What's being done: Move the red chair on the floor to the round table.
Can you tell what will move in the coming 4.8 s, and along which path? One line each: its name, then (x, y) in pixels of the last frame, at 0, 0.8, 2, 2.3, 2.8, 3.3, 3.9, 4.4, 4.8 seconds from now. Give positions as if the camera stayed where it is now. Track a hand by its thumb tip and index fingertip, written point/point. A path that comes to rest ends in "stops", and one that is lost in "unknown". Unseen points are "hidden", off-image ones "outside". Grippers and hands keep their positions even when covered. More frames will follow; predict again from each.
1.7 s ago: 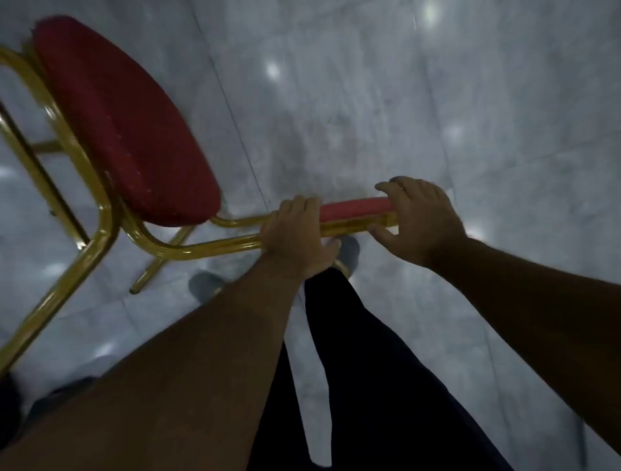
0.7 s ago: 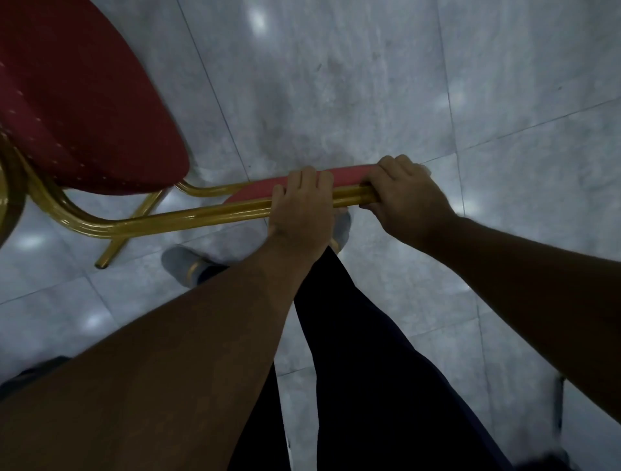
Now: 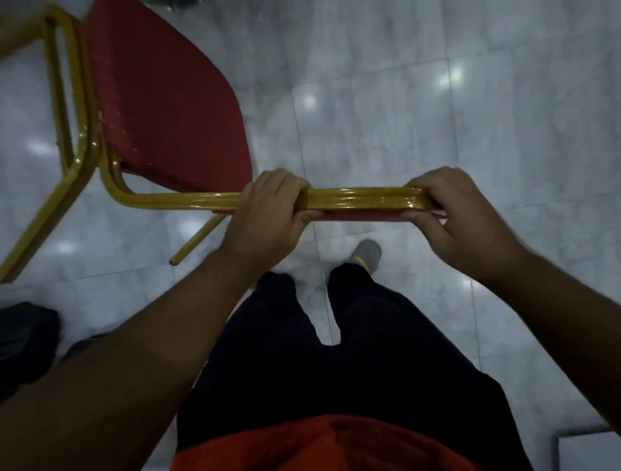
red chair with gold frame: (175, 146) outside outside outside outside outside outside outside outside
left hand: (319, 208)/(303, 197) (90, 349)/(82, 320) outside outside outside outside outside outside outside
right hand: (405, 210)/(405, 193) (88, 376)/(91, 323) outside outside outside outside outside outside outside

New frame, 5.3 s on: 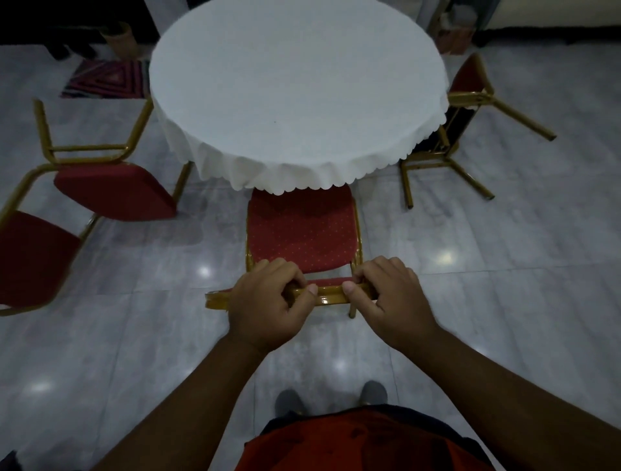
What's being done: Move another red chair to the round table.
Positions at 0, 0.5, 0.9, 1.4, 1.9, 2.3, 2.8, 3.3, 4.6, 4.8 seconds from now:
red chair with gold frame: (305, 241) (356, 207) stops
left hand: (312, 285)/(301, 292) (453, 201)/(442, 197) outside outside outside outside outside outside outside/(514, 14) (512, 10)/(498, 25)
right hand: (348, 281)/(356, 286) (485, 229)/(491, 219) outside outside outside outside outside outside outside (511, 2)/(499, 6)

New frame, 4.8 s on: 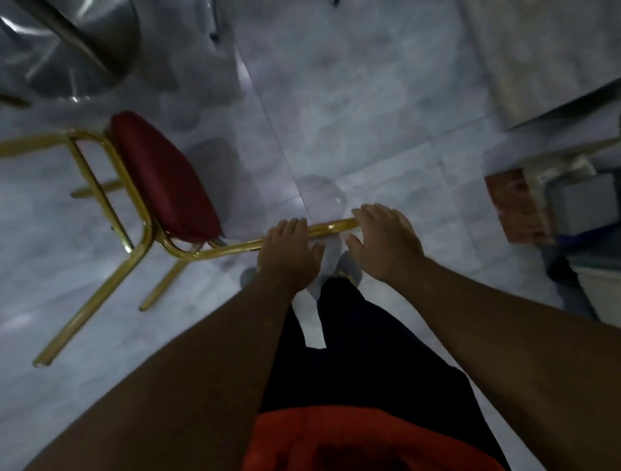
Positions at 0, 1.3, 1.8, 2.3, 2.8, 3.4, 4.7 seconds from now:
red chair with gold frame: (175, 194) (159, 214) (60, 236) outside outside outside outside
left hand: (320, 240)/(298, 223) (327, 235)/(315, 226) (155, 337)/(145, 318) outside outside outside outside
right hand: (349, 232)/(355, 209) (332, 232)/(329, 220) (221, 312)/(217, 280) outside outside outside outside

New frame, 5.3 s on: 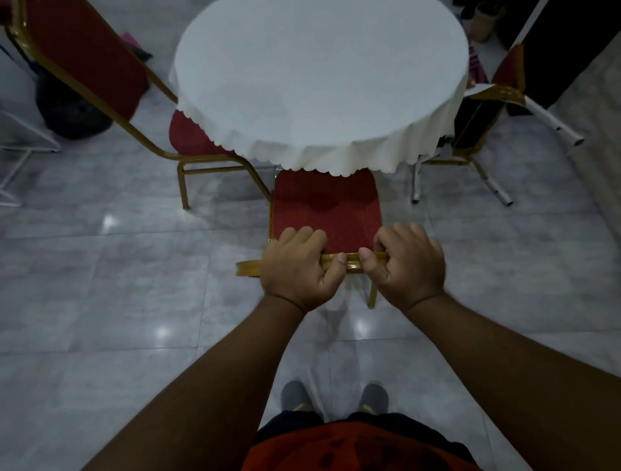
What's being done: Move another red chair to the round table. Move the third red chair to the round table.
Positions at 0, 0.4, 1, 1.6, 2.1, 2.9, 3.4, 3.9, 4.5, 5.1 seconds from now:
red chair with gold frame: (325, 218) (320, 211) (303, 209) stops
red chair with white-wrapped legs: (477, 117) (477, 117) (477, 117) (477, 117) (477, 117) (477, 117) (477, 117) (477, 117) (477, 117) (468, 126)
left hand: (337, 250)/(317, 257) (339, 246)/(317, 251) (499, 230)/(477, 209) outside outside outside outside outside (559, 2)/(537, 8) (526, 62)/(514, 63)
right hand: (364, 245)/(383, 254) (359, 238)/(382, 248) (530, 248)/(540, 242) outside outside outside outside outside outside (528, 56)/(515, 56)

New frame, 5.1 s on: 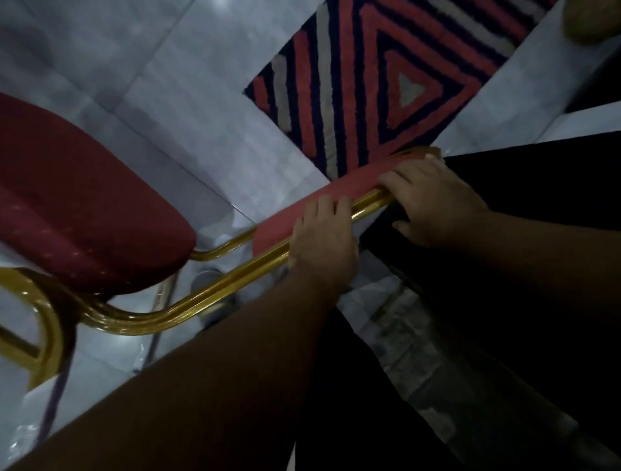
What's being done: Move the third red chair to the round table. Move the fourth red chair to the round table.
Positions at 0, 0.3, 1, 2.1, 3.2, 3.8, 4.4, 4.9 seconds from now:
red chair with white-wrapped legs: (112, 233) (115, 238) outside outside outside outside outside outside
left hand: (355, 237)/(344, 205) (347, 224)/(337, 206) outside/(148, 414) unknown
right hand: (399, 224)/(386, 185) (392, 191)/(384, 182) outside/(155, 429) unknown

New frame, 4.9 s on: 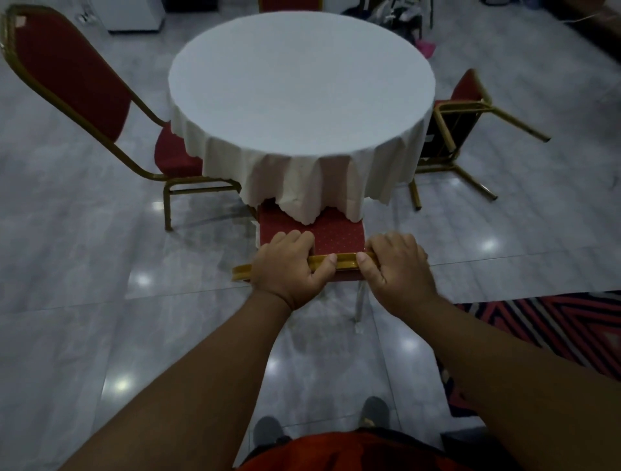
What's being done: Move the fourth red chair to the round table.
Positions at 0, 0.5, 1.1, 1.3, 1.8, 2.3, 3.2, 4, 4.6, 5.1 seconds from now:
red chair with white-wrapped legs: (320, 238) (285, 232) (285, 232) hidden hidden hidden hidden hidden hidden hidden
left hand: (330, 252)/(306, 259) (392, 218)/(377, 208) (597, 162)/(568, 150) (613, 134)/(591, 122) outside outside outside (543, 10)/(528, 18) (505, 39)/(492, 46) (479, 77)/(466, 82)
right hand: (362, 253)/(372, 259) (434, 246)/(437, 235) outside outside outside outside outside outside (500, 35)/(487, 37) (476, 76)/(466, 78)

